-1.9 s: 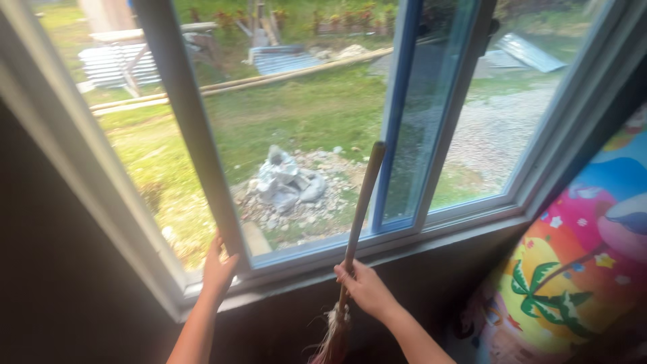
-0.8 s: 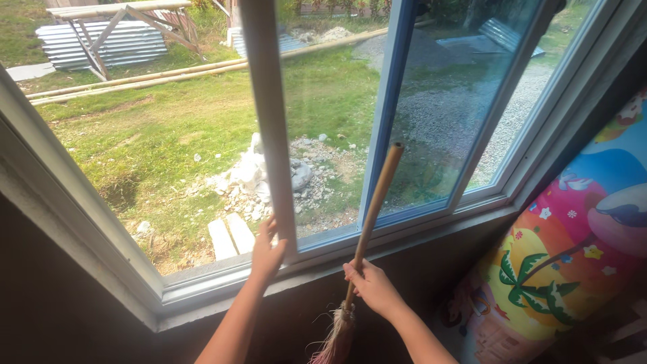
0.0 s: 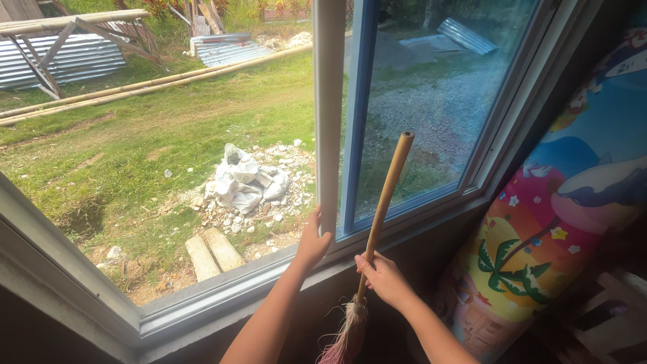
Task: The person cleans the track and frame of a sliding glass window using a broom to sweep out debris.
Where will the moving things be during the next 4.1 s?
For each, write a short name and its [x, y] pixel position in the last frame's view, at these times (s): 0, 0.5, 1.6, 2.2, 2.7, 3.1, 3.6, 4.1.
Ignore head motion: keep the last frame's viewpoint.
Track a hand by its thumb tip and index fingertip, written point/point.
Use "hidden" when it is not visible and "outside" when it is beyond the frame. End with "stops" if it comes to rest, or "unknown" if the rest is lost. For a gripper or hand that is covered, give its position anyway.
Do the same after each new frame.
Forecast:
grass broom with wooden handle: [373, 240] [383, 214] [320, 144] [274, 143] [257, 168] [244, 172] [233, 179] [204, 178]
sliding glass window panel: [420, 111] [447, 95] [365, 225] stops
left hand: [327, 234]/[318, 206] [351, 226]/[343, 198] [310, 240]/[303, 222] [224, 244]/[221, 229] [187, 291]/[188, 279] [161, 291]/[169, 271] [146, 288]/[152, 277] [151, 287]/[149, 283]
right hand: [357, 258]/[360, 267] [366, 238]/[367, 242] [309, 149]/[304, 161] [253, 148]/[261, 169] [241, 174]/[248, 198] [234, 167]/[230, 188] [223, 177]/[232, 200] [187, 175]/[195, 200]

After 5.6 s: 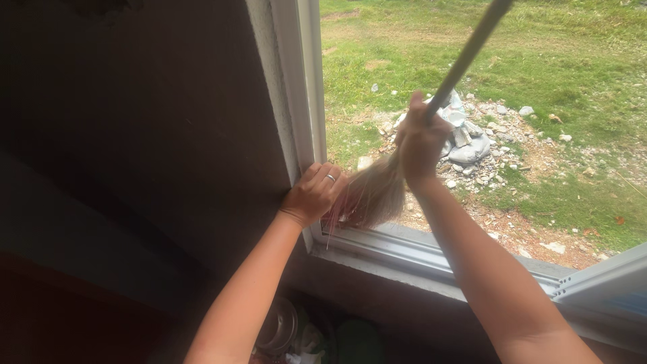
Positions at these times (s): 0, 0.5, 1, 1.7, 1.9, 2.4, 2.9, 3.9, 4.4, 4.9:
grass broom with wooden handle: [433, 107] [414, 111] [462, 97] [465, 103] [431, 115] [435, 106] [428, 111] [444, 107] [421, 131] [464, 109]
right hand: [423, 99]/[416, 130] [392, 108]/[395, 138] [440, 91]/[433, 125] [440, 100]/[428, 133] [413, 111]/[408, 143] [412, 104]/[406, 136] [404, 110]/[403, 144] [419, 105]/[417, 138] [420, 118]/[410, 152] [434, 106]/[425, 137]

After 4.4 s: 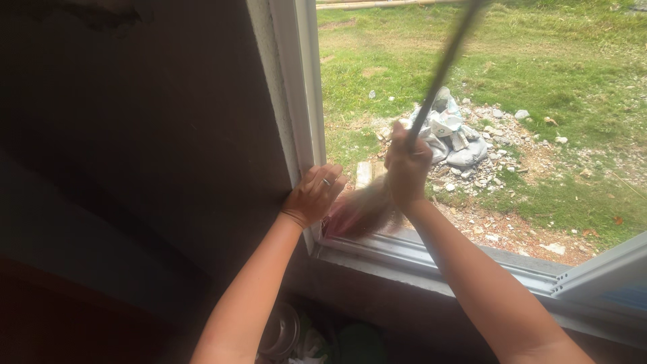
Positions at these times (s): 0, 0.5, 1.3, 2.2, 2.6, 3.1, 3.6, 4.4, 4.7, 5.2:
grass broom with wooden handle: [414, 132] [455, 111] [440, 114] [456, 107] [521, 115] [470, 123] [497, 115] [450, 102] [481, 113] [473, 103]
left hand: [335, 186]/[343, 178] [336, 187]/[342, 177] [337, 187]/[342, 177] [332, 185]/[342, 178] [331, 185]/[339, 178] [334, 183]/[340, 177] [333, 183]/[340, 176] [336, 184]/[341, 175] [335, 185]/[339, 176] [328, 186]/[329, 186]
right hand: [413, 121]/[404, 153] [426, 109]/[419, 139] [421, 111]/[414, 141] [432, 104]/[433, 135] [502, 110]/[495, 142] [447, 120]/[444, 148] [484, 112]/[482, 138] [425, 99]/[422, 124] [463, 101]/[454, 126] [443, 105]/[435, 128]

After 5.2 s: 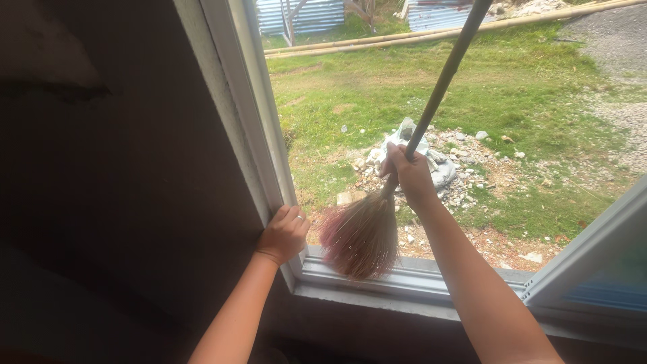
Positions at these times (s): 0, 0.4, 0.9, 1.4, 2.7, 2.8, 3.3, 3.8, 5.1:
grass broom with wooden handle: [417, 139] [433, 131] [444, 138] [453, 169] [418, 158] [407, 171] [395, 167] [412, 152] [408, 160]
right hand: [392, 143]/[389, 163] [410, 129]/[409, 161] [425, 129]/[422, 158] [437, 152]/[424, 180] [392, 164]/[387, 176] [377, 181]/[374, 193] [376, 179]/[374, 192] [395, 165]/[396, 180] [380, 162]/[378, 179]

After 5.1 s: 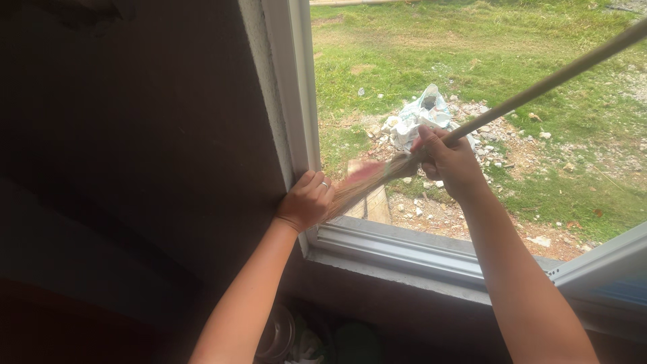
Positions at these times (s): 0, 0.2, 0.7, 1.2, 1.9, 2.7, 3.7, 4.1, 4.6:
grass broom with wooden handle: [458, 133] [447, 142] [438, 150] [454, 141] [454, 137] [497, 121] [453, 149] [478, 143] [544, 112]
right hand: [424, 131]/[417, 151] [420, 137]/[411, 162] [412, 144]/[405, 167] [422, 141]/[416, 166] [426, 135]/[421, 161] [463, 125]/[453, 151] [434, 137]/[420, 159] [453, 135]/[436, 160] [518, 104]/[500, 137]

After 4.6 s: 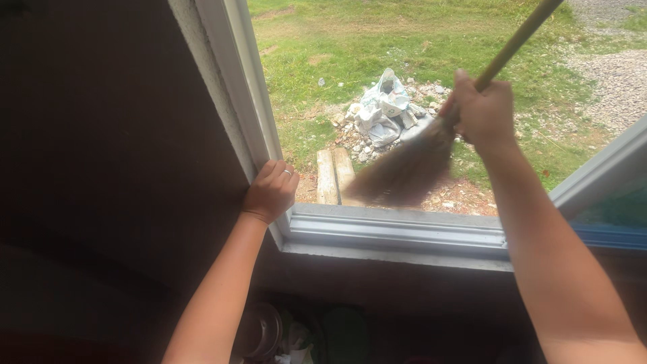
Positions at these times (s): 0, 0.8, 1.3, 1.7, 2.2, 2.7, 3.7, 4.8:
grass broom with wooden handle: [485, 79] [446, 122] [467, 92] [514, 89] [514, 89] [478, 119] [418, 128] [413, 139]
right hand: [462, 74]/[450, 108] [423, 120]/[412, 142] [445, 89]/[432, 114] [494, 88]/[477, 117] [492, 92]/[479, 120] [459, 121]/[447, 145] [397, 126]/[387, 151] [387, 135]/[378, 159]

